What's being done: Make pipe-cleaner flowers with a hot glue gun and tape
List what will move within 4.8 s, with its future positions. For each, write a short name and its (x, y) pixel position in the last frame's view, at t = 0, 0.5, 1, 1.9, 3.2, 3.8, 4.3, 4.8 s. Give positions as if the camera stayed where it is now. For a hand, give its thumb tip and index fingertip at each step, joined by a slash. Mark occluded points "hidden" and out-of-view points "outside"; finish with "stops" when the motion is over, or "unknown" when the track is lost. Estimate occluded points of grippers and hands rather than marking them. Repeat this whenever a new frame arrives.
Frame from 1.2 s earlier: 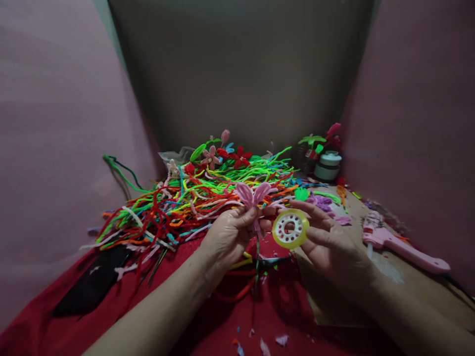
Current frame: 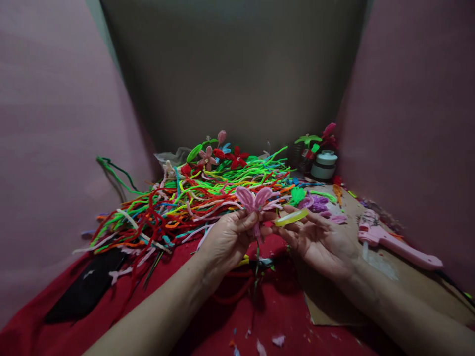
pink pipe-cleaner flower: (255, 207) (255, 207) (254, 206) (259, 210) (260, 211) (262, 215) (259, 211) (258, 210)
yellowish tape roll: (292, 219) (294, 221) (288, 231) (280, 244) (279, 243) (282, 247) (279, 242) (279, 239)
left hand: (262, 214)/(267, 211) (262, 214)/(268, 212) (259, 214)/(266, 210) (266, 218)/(268, 223) (268, 219)/(269, 221) (270, 224)/(275, 228) (262, 221)/(264, 223) (261, 219)/(264, 218)
right hand: (302, 211)/(291, 209) (306, 211)/(285, 208) (301, 220)/(288, 206) (289, 249)/(286, 227) (289, 252)/(295, 243) (289, 235)/(289, 237) (300, 233)/(295, 238) (288, 236)/(279, 221)

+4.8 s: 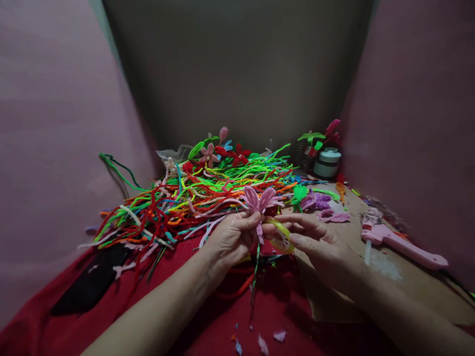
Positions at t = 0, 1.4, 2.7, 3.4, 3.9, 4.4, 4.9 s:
pink pipe-cleaner flower: (260, 207) (271, 219) (270, 219) (274, 221) (274, 223) (274, 218) (277, 216)
yellowish tape roll: (281, 236) hidden (281, 243) (285, 240) (281, 247) (284, 247) (287, 248)
left hand: (263, 216)/(265, 215) (280, 234)/(281, 234) (281, 232)/(280, 236) (285, 231)/(282, 246) (271, 231)/(268, 245) (277, 226)/(276, 234) (280, 223)/(283, 238)
right hand: (290, 233)/(281, 218) (281, 228)/(268, 218) (284, 236)/(273, 226) (280, 243)/(282, 241) (276, 250)/(276, 239) (279, 233)/(273, 223) (289, 230)/(281, 224)

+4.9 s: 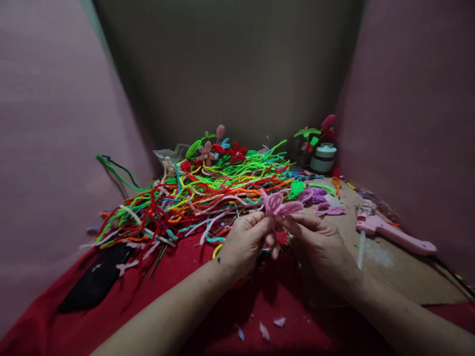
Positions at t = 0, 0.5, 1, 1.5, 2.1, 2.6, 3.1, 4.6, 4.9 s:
pink pipe-cleaner flower: (275, 210) (279, 212) (280, 213) (289, 224) (291, 216) (283, 211) (276, 205) (269, 196) (273, 198)
left hand: (277, 216)/(281, 230) (280, 223)/(283, 238) (284, 223)/(279, 242) (282, 229)/(281, 248) (282, 222)/(275, 230) (277, 224)/(276, 230) (271, 214)/(262, 229) (261, 216)/(263, 214) (255, 219)/(265, 215)
right hand: (286, 222)/(278, 217) (284, 222)/(276, 223) (281, 222)/(278, 217) (290, 230)/(283, 236) (290, 225)/(283, 227) (281, 219)/(273, 218) (275, 221)/(269, 213) (264, 208)/(262, 205) (264, 208)/(261, 198)

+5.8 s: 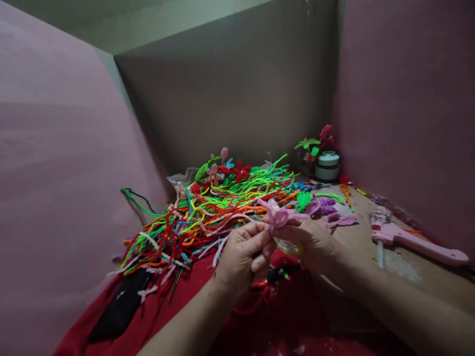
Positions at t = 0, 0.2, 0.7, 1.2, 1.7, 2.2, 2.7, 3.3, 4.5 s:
left hand: (271, 230)/(271, 237) (275, 233)/(275, 244) (274, 228)/(271, 245) (276, 239)/(275, 248) (271, 235)/(275, 245) (273, 231)/(274, 244) (274, 238)/(273, 245) (273, 231)/(274, 239) (274, 234)/(276, 246)
right hand: (275, 232)/(274, 229) (275, 233)/(275, 230) (273, 230)/(269, 227) (279, 231)/(277, 239) (274, 228)/(269, 227) (278, 231)/(276, 227) (274, 228)/(271, 223) (276, 227)/(276, 230) (276, 229)/(274, 232)

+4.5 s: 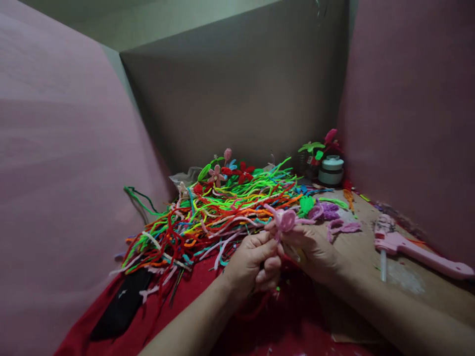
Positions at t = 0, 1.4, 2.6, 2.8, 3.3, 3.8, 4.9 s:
pink pipe-cleaner flower: (284, 221) (284, 220) (284, 217) (285, 216) (282, 227) (273, 219) (276, 262)
left hand: (278, 241)/(279, 253) (279, 244)/(279, 251) (284, 237)/(295, 237) (282, 239)/(293, 238) (265, 231)/(271, 232) (278, 255)/(291, 235) (266, 226)/(270, 227)
right hand: (281, 237)/(278, 239) (279, 233)/(277, 236) (281, 232)/(282, 242) (281, 232)/(286, 243) (278, 240)/(282, 249) (274, 239)/(276, 250) (274, 271)/(277, 288)

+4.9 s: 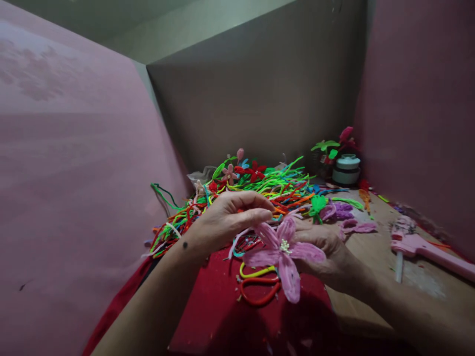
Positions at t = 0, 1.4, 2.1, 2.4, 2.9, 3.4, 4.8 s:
pink pipe-cleaner flower: (284, 250) (281, 273) (275, 279) (274, 259) (277, 239) (281, 225) (291, 215)
left hand: (276, 218)/(279, 220) (286, 262)/(272, 270) (284, 261)/(273, 272) (281, 241)/(265, 255) (275, 211)/(269, 228) (303, 282)/(307, 236) (280, 231)/(281, 234)
right hand: (282, 257)/(285, 273) (278, 272)/(286, 284) (275, 260)/(272, 279) (273, 261)/(271, 272) (275, 245)/(271, 251) (278, 236)/(272, 240) (281, 222)/(282, 226)

